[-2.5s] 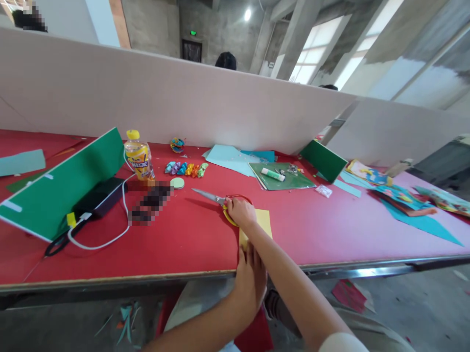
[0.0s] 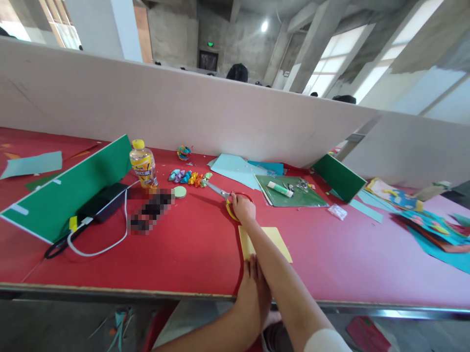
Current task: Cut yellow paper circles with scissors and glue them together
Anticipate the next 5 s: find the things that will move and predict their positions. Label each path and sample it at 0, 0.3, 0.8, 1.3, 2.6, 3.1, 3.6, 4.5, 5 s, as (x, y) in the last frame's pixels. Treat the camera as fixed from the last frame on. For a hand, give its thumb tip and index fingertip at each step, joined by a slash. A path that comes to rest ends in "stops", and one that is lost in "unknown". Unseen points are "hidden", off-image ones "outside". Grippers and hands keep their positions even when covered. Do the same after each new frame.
scissors with red and yellow handles: (227, 197) (273, 215) (304, 238) (298, 238) (291, 226) stops
folded yellow paper: (269, 242) (248, 257) (250, 252) (241, 252) (238, 229) (237, 241) (237, 241) (243, 244) (244, 243)
metal and blue drawing compass: (291, 187) (291, 187) (291, 187) (291, 187) (288, 184) (301, 195) (267, 214) (242, 213) (242, 212)
left hand: (286, 312)/(272, 264) (252, 288)/(245, 260) (277, 301)/(266, 257) (292, 300)/(277, 253) (244, 243)/(245, 241) unknown
right hand: (234, 195)/(236, 203) (275, 211)/(275, 217) (303, 232)/(297, 234) (302, 233)/(297, 235) (289, 191)/(288, 190) (310, 192)/(312, 190) (278, 212)/(272, 209) (252, 210)/(246, 208) (250, 211)/(246, 212)

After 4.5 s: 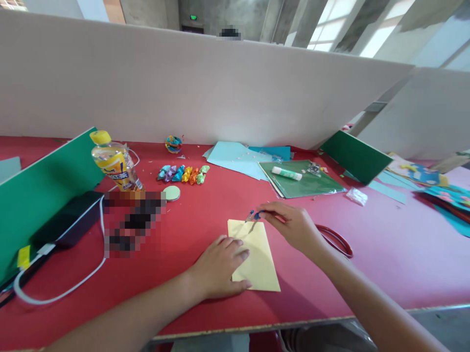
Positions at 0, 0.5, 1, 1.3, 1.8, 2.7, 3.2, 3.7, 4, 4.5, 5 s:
folded yellow paper: (255, 254) (256, 252) (256, 253) (256, 253) (256, 254) (256, 254) (251, 241) (237, 259) (240, 260) (241, 263) (245, 277)
metal and blue drawing compass: (253, 219) (254, 219) (252, 217) (252, 216) (253, 217) (255, 215) (262, 227) (268, 251) (265, 256) (262, 261) (257, 257)
left hand: (253, 285)/(251, 252) (252, 284)/(250, 252) (250, 284)/(250, 251) (251, 283)/(251, 251) (252, 284)/(251, 251) (236, 251)/(239, 233) (286, 322)/(257, 270) (317, 332)/(286, 281) (221, 241)/(225, 233) (221, 244)/(234, 235) outside/(245, 305)
right hand: (264, 212)/(256, 209) (262, 215)/(256, 215) (260, 211)/(254, 211) (259, 210)/(254, 210) (261, 210)/(255, 211) (261, 208)/(252, 210) (269, 216)/(259, 219) (276, 234)/(261, 236) (270, 242)/(257, 245) (264, 254)/(254, 260) (266, 254)/(257, 259)

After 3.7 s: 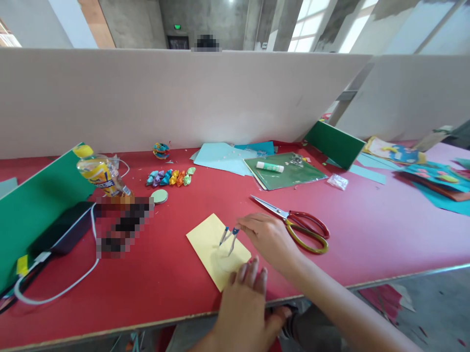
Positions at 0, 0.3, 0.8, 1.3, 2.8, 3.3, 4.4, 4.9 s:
folded yellow paper: (218, 250) (221, 251) (223, 255) (225, 266) (232, 267) (218, 250) (219, 256) (219, 257)
metal and blue drawing compass: (230, 237) (226, 239) (222, 242) (221, 239) (218, 243) (226, 232) (203, 231) (201, 228)
left hand: (283, 305)/(262, 265) (200, 235)/(206, 228) (204, 238)/(216, 229) (230, 333)/(224, 290) (229, 309)/(245, 306) (190, 279)/(202, 266) (224, 298)/(219, 283) (223, 298)/(219, 282)
right hand: (247, 223)/(234, 226) (240, 231)/(229, 235) (233, 241)/(225, 247) (236, 241)/(229, 247) (230, 241)/(224, 250) (234, 220)/(229, 223) (210, 221)/(206, 225) (209, 220)/(204, 223)

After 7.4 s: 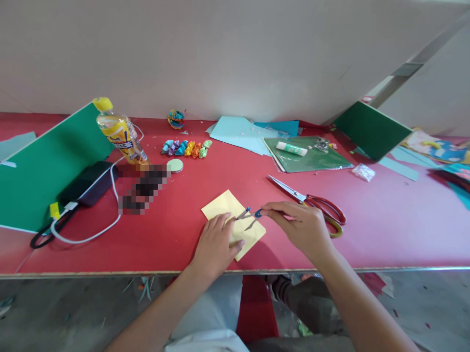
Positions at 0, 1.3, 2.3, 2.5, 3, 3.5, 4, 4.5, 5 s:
metal and blue drawing compass: (252, 215) (244, 217) (245, 209) (237, 204) (228, 202) (224, 198) (220, 199) (232, 195) (224, 202)
left hand: (241, 239)/(239, 220) (242, 238)/(237, 220) (235, 237)/(223, 209) (228, 233)/(213, 206) stops
right hand: (268, 210)/(262, 210) (255, 210)/(249, 213) (261, 207)/(254, 207) (251, 198)/(246, 199) (237, 195)/(233, 196) (232, 190)/(227, 191) (230, 187)/(222, 192) (242, 186)/(242, 190) (230, 197)/(240, 201)

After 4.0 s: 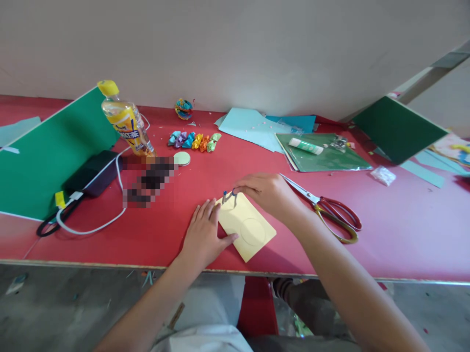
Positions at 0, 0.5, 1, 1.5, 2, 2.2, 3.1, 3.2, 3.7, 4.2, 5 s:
metal and blue drawing compass: (231, 197) (243, 194) (234, 203) (228, 200) (236, 200) (239, 199) (228, 196) (231, 194) (246, 208) (234, 207) (242, 194)
right hand: (242, 184)/(233, 189) (254, 184)/(253, 188) (242, 195)/(252, 200) (233, 186)/(238, 189) (252, 199)/(245, 202) (263, 197)/(247, 196) (237, 181)/(236, 187) (241, 178)/(242, 184) (254, 199)/(260, 205) (242, 194)/(244, 202) (249, 179)/(249, 191)

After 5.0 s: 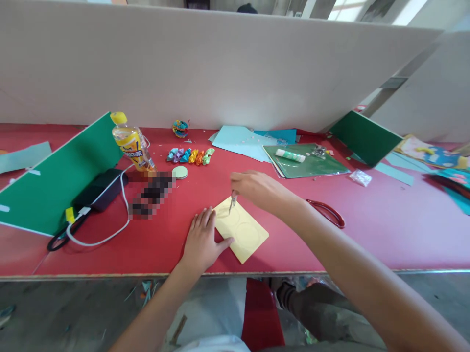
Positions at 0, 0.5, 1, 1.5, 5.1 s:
scissors with red and yellow handles: (314, 205) (314, 205) (307, 203) (322, 221) (300, 301)
folded yellow paper: (240, 229) (247, 230) (247, 236) (243, 242) (266, 264)
metal and blue drawing compass: (233, 198) (252, 187) stops
left hand: (231, 237)/(216, 211) (228, 234)/(220, 223) (237, 245)/(227, 217) (236, 247)/(229, 232) (287, 287)/(284, 302)
right hand: (240, 187)/(241, 197) (262, 188)/(260, 188) (318, 211)/(316, 204) (324, 231)/(327, 236) (299, 334)/(258, 311)

